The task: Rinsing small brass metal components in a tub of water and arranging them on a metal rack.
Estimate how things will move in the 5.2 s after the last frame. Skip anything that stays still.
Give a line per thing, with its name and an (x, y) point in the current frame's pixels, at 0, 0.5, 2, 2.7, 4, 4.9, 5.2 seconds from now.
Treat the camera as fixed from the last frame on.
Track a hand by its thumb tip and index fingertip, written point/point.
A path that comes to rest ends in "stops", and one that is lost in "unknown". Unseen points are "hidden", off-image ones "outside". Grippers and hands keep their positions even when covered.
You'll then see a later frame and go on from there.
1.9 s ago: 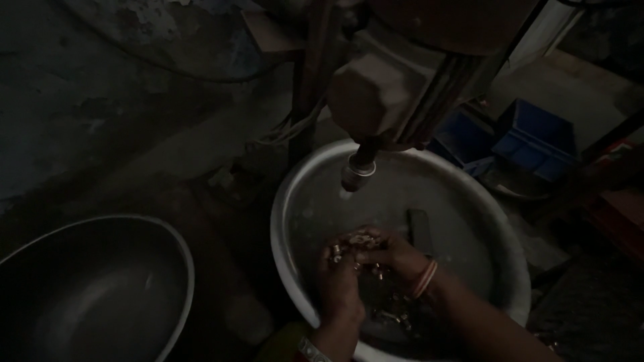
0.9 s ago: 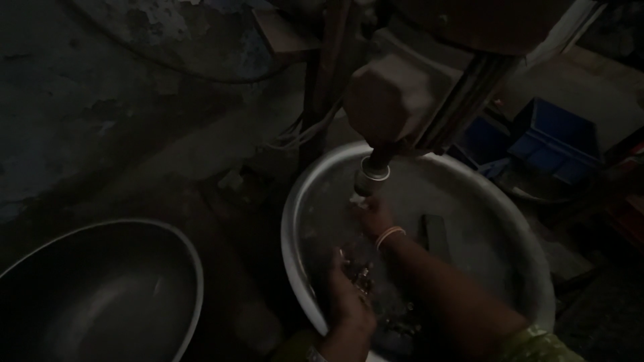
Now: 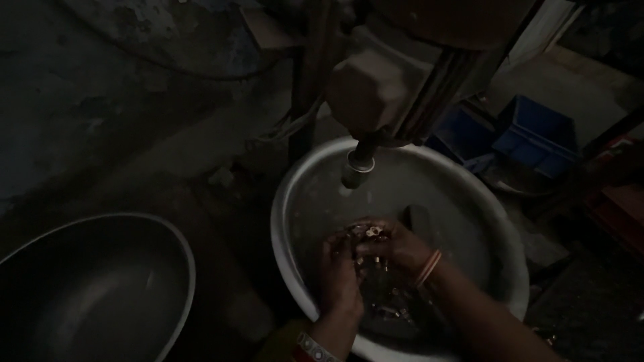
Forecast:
handful of small brass components: (366, 239) (346, 267) (361, 272) (376, 245) (349, 268) (358, 267) (365, 264)
left hand: (345, 236)/(349, 232) (330, 251)/(344, 252) (358, 244)/(358, 243) (373, 243)/(367, 238) (349, 256)/(348, 252) (334, 247)/(353, 247) (351, 250)/(358, 250)
right hand: (361, 250)/(351, 229) (356, 223)/(350, 216) (437, 200)/(427, 180) (386, 248)/(377, 235) (343, 202)/(341, 200) (366, 259)/(352, 246) (370, 257)/(361, 237)

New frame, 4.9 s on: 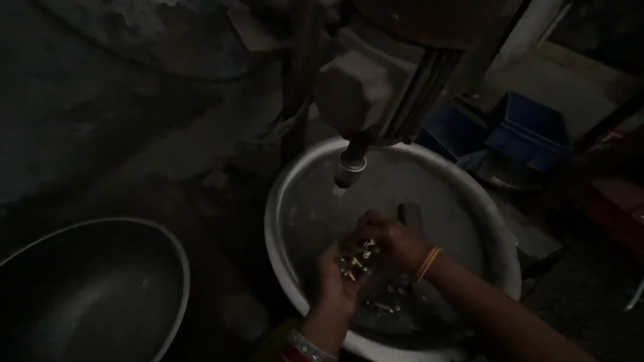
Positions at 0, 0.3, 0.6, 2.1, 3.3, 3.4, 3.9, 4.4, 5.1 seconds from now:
handful of small brass components: (357, 261) (363, 258) (358, 277) (344, 269) (575, 341) outside outside outside outside
left hand: (334, 243)/(353, 243) (350, 246)/(358, 246) (356, 248)/(364, 248) (339, 249)/(343, 249) (521, 290)/(510, 276) (564, 325)/(567, 321) outside outside outside
right hand: (365, 253)/(350, 241) (369, 251)/(359, 232) (412, 221)/(392, 204) (346, 195)/(341, 197) (539, 326)/(521, 299) outside/(573, 345) outside outside outside

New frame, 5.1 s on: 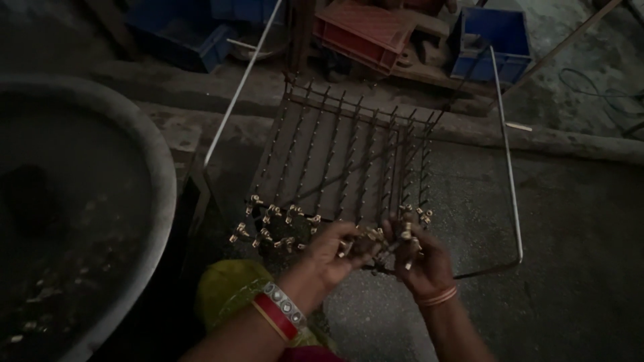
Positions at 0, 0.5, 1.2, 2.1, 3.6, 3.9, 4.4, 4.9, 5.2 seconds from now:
handful of small brass components: (380, 237) (332, 189) (358, 216) (345, 203) (242, 215) stops
left hand: (356, 227)/(354, 229) (349, 196)/(347, 191) (358, 187)/(363, 185) (311, 176)/(315, 178) (274, 171)/(271, 159) (272, 167)/(267, 167) (286, 186)/(269, 157) outside outside
right hand: (412, 222)/(401, 209) (396, 215)/(403, 201) (391, 196)/(401, 189) (417, 184)/(405, 175) (337, 203)/(332, 179) (310, 188)/(315, 168) (295, 195)/(286, 181) (151, 213)/(138, 206) (11, 301)/outside

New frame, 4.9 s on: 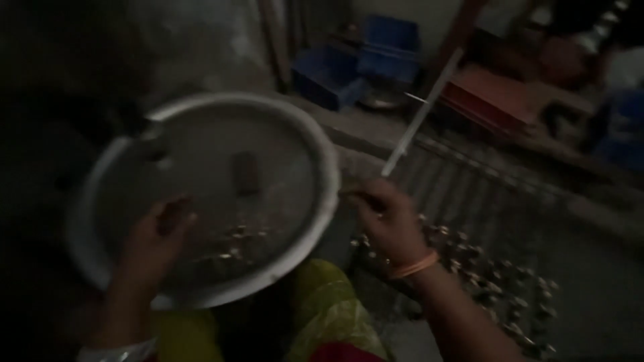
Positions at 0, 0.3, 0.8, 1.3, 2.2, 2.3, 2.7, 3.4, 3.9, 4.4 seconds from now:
handful of small brass components: (233, 246) (233, 246) (224, 231) (216, 217) (186, 236) (189, 241) (198, 237) (213, 232) (195, 234) (177, 237)
left hand: (198, 219)/(193, 202) (195, 273)/(190, 246) (190, 245)/(197, 212) (201, 219)/(206, 212) (157, 216)/(182, 210) (169, 217)/(192, 215) (182, 208)/(191, 209) (165, 222)/(194, 209) (146, 228)/(174, 211) (135, 233)/(155, 212)
right hand: (352, 200)/(344, 193) (226, 239)/(203, 204) (204, 230)/(202, 209) (214, 204)/(218, 201) (165, 241)/(155, 207) (157, 246)/(136, 213) (178, 216)/(169, 196) (205, 179)/(208, 164) (188, 168)/(187, 149) (193, 197)/(197, 201)

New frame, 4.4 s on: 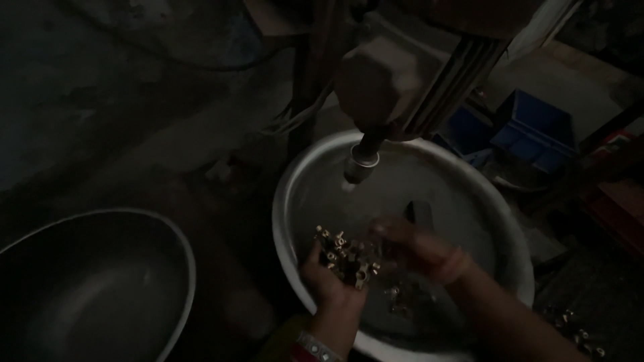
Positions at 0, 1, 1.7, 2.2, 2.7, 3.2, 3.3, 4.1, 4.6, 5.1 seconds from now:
handful of small brass components: (345, 257) (347, 252) (349, 247) (339, 247) (342, 249) (338, 248) (338, 246) (347, 239) (359, 254) (359, 255)
left hand: (318, 242)/(342, 229) (322, 237)/(343, 233) (325, 237)/(343, 230) (321, 242)/(332, 232) (321, 239)/(331, 228) (331, 234)/(341, 233) (331, 236)/(339, 234) (344, 238)/(347, 236) (363, 243)/(361, 239) (344, 228)/(364, 229)
right hand: (379, 227)/(368, 228) (354, 200)/(353, 188) (348, 189)/(351, 173) (370, 247)/(363, 227) (374, 223)/(373, 208) (339, 188)/(344, 185) (340, 181)/(342, 183) (361, 239)/(350, 221) (399, 229)/(391, 219) (433, 223)/(434, 212)

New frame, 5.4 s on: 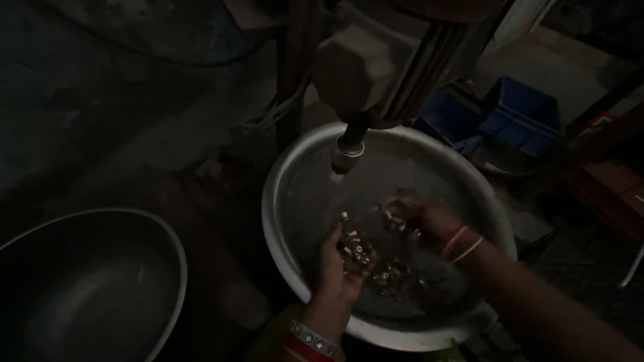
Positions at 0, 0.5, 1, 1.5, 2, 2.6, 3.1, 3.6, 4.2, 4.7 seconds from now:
handful of small brass components: (355, 249) (349, 243) (347, 245) (342, 252) (344, 250) (342, 246) stops
left hand: (336, 224)/(356, 220) (328, 226)/(349, 226) (325, 228)/(344, 223) (326, 235)/(342, 234) (332, 231)/(342, 233) (338, 236)/(329, 226) (320, 230)/(323, 221) (320, 231)/(328, 225) (324, 234)/(336, 230) (333, 233)/(334, 228)
right hand: (397, 206)/(389, 204) (356, 229)/(347, 223) (343, 204)/(339, 200) (347, 189)/(346, 185) (332, 182)/(330, 174) (344, 206)/(345, 202) (337, 246)/(330, 233) (344, 193)/(344, 190) (339, 184)/(338, 183) (343, 195)/(342, 185)

